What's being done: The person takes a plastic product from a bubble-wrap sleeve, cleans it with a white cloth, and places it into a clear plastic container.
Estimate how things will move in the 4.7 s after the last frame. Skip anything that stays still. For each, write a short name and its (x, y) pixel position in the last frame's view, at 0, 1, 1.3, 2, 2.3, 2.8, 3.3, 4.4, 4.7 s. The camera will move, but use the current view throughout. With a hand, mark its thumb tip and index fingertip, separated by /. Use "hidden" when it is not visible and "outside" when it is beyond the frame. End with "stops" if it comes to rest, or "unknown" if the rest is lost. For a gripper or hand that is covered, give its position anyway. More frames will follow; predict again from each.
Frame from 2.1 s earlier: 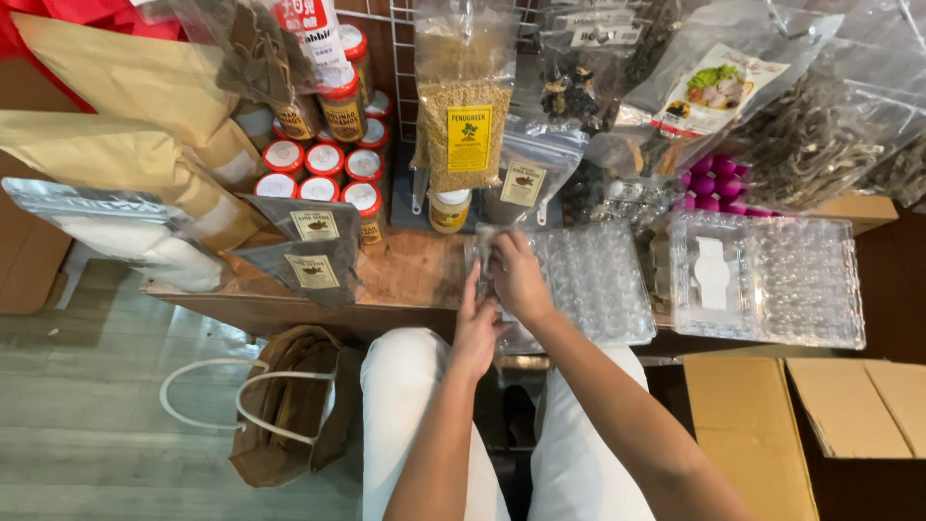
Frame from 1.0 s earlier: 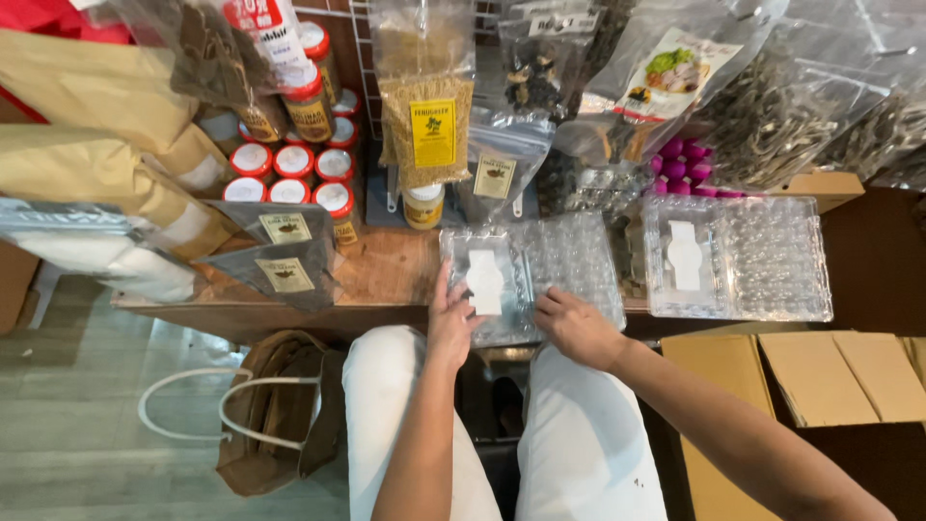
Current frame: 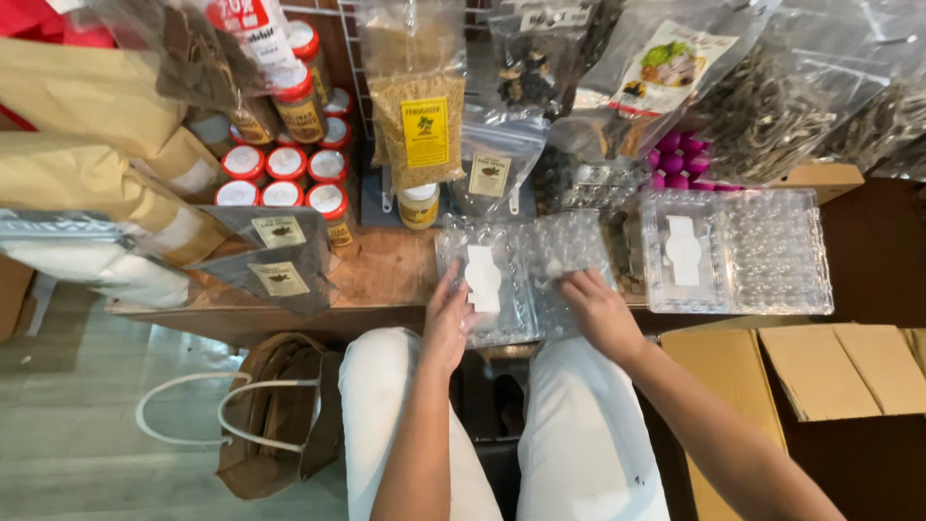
clear plastic hinged egg carton: (527, 279) (531, 273) (533, 275) (531, 272) (523, 282) (482, 323) (544, 411) (450, 419) (430, 420)
white cloth: (556, 271) (603, 270) (604, 273) (623, 267) (548, 319) (512, 361) hidden (491, 509) (506, 484)
left hand: (467, 289)/(456, 267) (469, 304)/(480, 302) (490, 309)/(515, 310) (533, 324)/(526, 297) (509, 324)/(508, 311) (468, 377)/(464, 345) (456, 440)/(470, 424) (458, 492)/(441, 419) (457, 488)/(468, 421)
right hand: (571, 302)/(565, 309) (609, 296)/(611, 285) (610, 299)/(610, 288) (634, 293)/(636, 287) (562, 343)/(559, 331) (485, 407)/(479, 389) (568, 418)/(561, 404) outside (536, 512)/(518, 515)

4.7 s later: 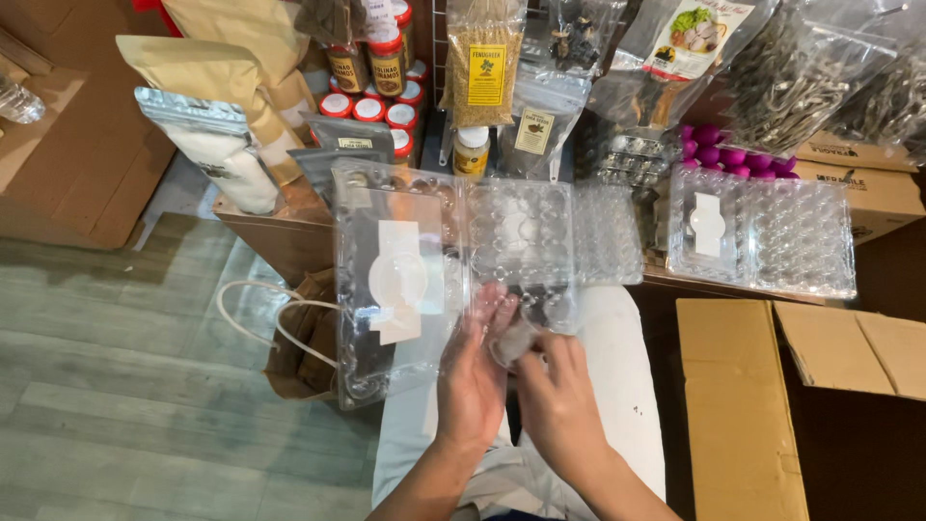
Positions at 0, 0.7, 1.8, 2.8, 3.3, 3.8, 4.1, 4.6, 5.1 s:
clear plastic hinged egg carton: (460, 275) (460, 286) (471, 302) (464, 301) (472, 290) (492, 312) (512, 312) (531, 336) (511, 308)
white cloth: (514, 342) (544, 338) (552, 331) (602, 340) (603, 334) (602, 342) (585, 338) (611, 352) (595, 331)
left hand: (474, 333)/(489, 298) (485, 342)/(495, 292) (492, 352)/(491, 302) (493, 360)/(513, 324) (485, 345)/(501, 316) (502, 363)/(520, 333) (512, 358)/(524, 328) (531, 377)/(546, 346) (514, 357)/(527, 331)
right hand: (536, 368)/(521, 367) (562, 354)/(558, 342) (558, 351)/(597, 322) (585, 356)/(577, 339) (607, 355)/(594, 303) (575, 360)/(568, 337) (587, 341)/(605, 284) (582, 363)/(593, 300) (612, 346)/(648, 315)

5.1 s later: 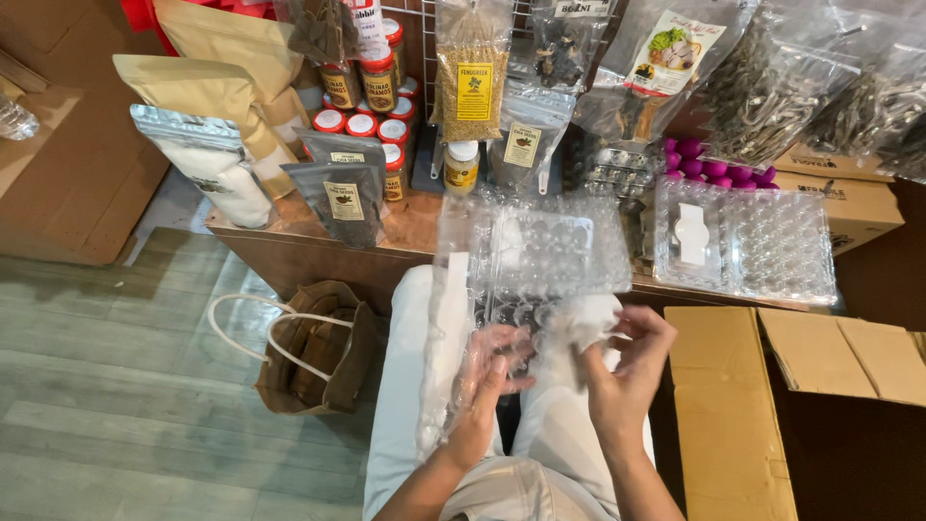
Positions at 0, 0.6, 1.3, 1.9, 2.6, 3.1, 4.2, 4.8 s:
clear plastic hinged egg carton: (499, 318) (515, 327) (494, 304) (515, 317) (478, 307) (475, 308) (507, 325) (510, 336)
white cloth: (582, 340) (527, 339) (514, 338) (525, 322) (567, 312) (588, 297) (549, 314) (572, 312)
left hand: (502, 366)/(515, 341) (500, 366)/(514, 332) (493, 355)/(521, 337) (507, 373)/(503, 341) (489, 366)/(512, 345) (479, 365)/(506, 344) (506, 382)/(523, 356) (498, 377)/(524, 353)
right hand: (599, 355)/(632, 323) (523, 376)/(531, 378) (512, 379)/(508, 363) (530, 358)/(527, 359) (571, 358)/(561, 334) (593, 360)/(581, 329) (566, 325)/(572, 320) (587, 339)/(589, 332)

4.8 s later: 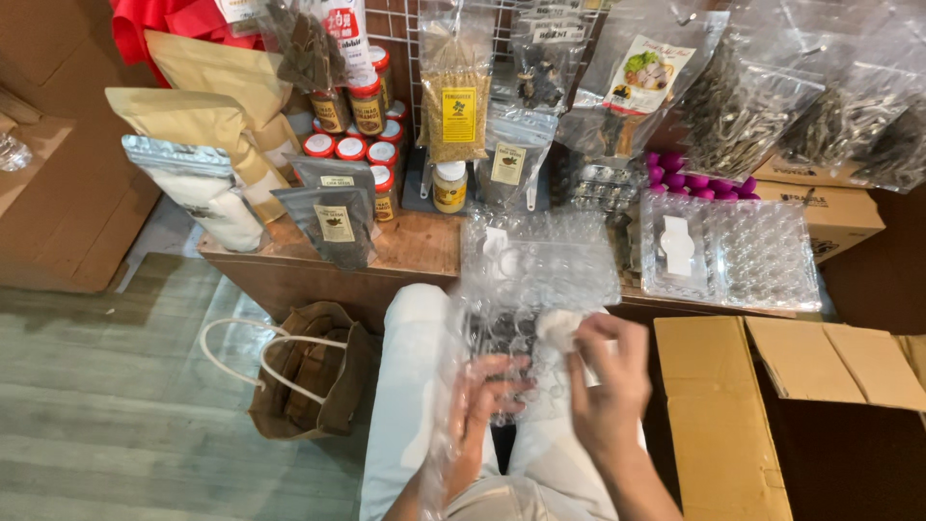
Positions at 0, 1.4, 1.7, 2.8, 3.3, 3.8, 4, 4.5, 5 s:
clear plastic hinged egg carton: (499, 355) (519, 350) (514, 356) (541, 373) (550, 377) (529, 399) (527, 373) (527, 387) (531, 378)
white cloth: (560, 329) (596, 365) (598, 339) (606, 341) (619, 337) (594, 351) (599, 345) (568, 333) (561, 320)
left hand: (488, 396)/(513, 370) (488, 391)/(510, 370) (488, 386)/(519, 373) (487, 377)/(541, 390) (502, 411)/(530, 384) (509, 437)/(513, 386) (468, 382)/(523, 383) (503, 415)/(523, 402) (509, 400)/(529, 388)
right hand: (575, 354)/(577, 348) (602, 361)/(630, 291) (635, 341)/(630, 325) (613, 345)/(633, 328) (620, 352)/(630, 342) (576, 364)/(590, 358) (601, 362)/(597, 353) (564, 361)/(586, 375) (555, 353)/(553, 333)

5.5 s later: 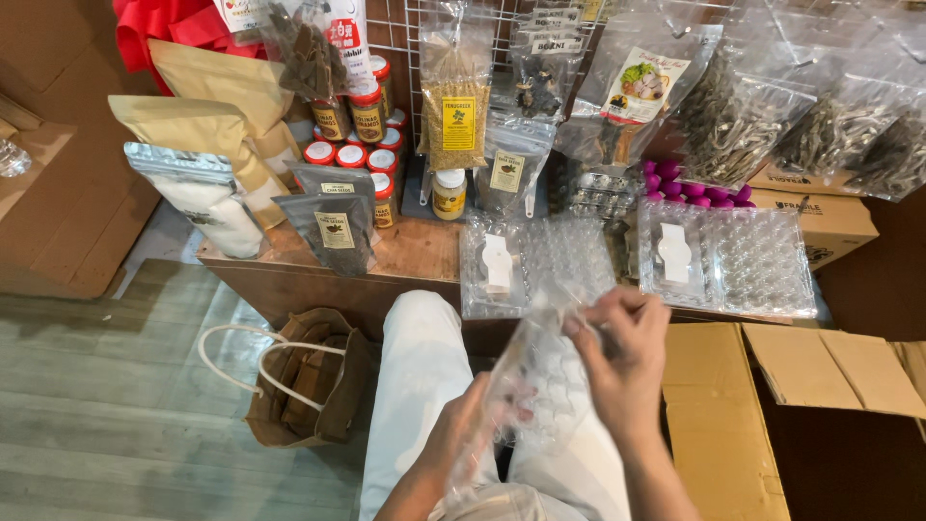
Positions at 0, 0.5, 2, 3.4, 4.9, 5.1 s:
clear plastic hinged egg carton: (528, 394) (538, 392) (525, 386) (498, 364) (457, 312) (468, 318)
white cloth: (567, 304) (578, 296) (585, 335) (560, 275) (554, 348) (550, 349)
left hand: (513, 415)/(523, 395) (516, 439)/(516, 385) (484, 420)/(498, 384) (467, 397)/(492, 394) (470, 367)/(480, 348) (464, 363)/(477, 354)
right hand: (570, 331)/(582, 329) (568, 317)/(579, 311) (592, 346)/(579, 340) (577, 289)/(572, 277) (557, 382)/(548, 383) (533, 429)/(536, 403)

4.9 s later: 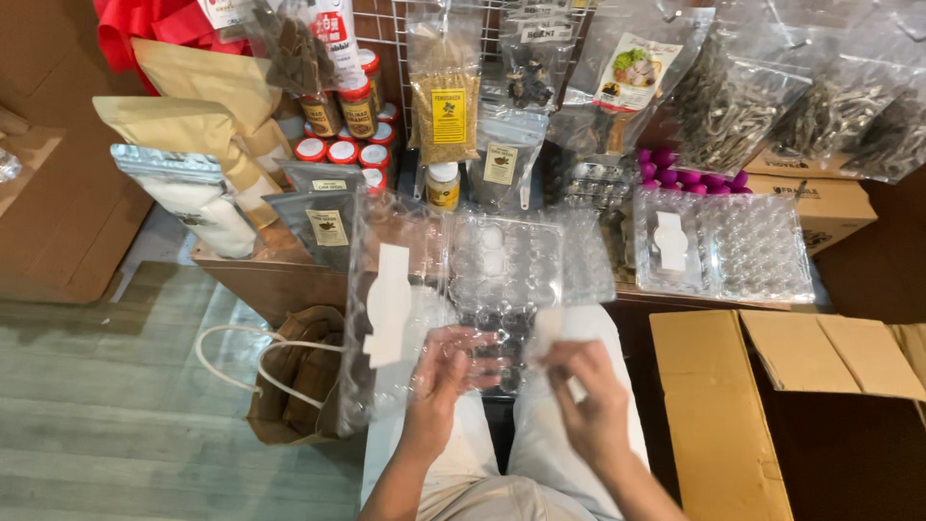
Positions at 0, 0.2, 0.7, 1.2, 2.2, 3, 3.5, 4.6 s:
clear plastic hinged egg carton: (451, 307) (462, 313) (514, 319) (554, 355) (536, 365) (523, 345) (529, 366) (464, 330)
white cloth: (550, 340) (545, 342) (590, 364) (590, 290) (515, 309) (595, 309) (600, 300) (541, 313)
left hand: (465, 362)/(475, 343) (460, 358)/(473, 349) (462, 391)/(457, 406) (523, 396)/(499, 381) (515, 414)/(503, 353) (480, 394)/(470, 323) (468, 358)/(511, 334) (391, 343)/(424, 315)
right hand: (553, 374)/(544, 376) (530, 422)/(532, 396) (581, 396)/(576, 386) (618, 305)/(616, 285) (519, 353)/(507, 346) (605, 341)/(598, 331) (613, 332)/(613, 304) (563, 343)/(562, 344)

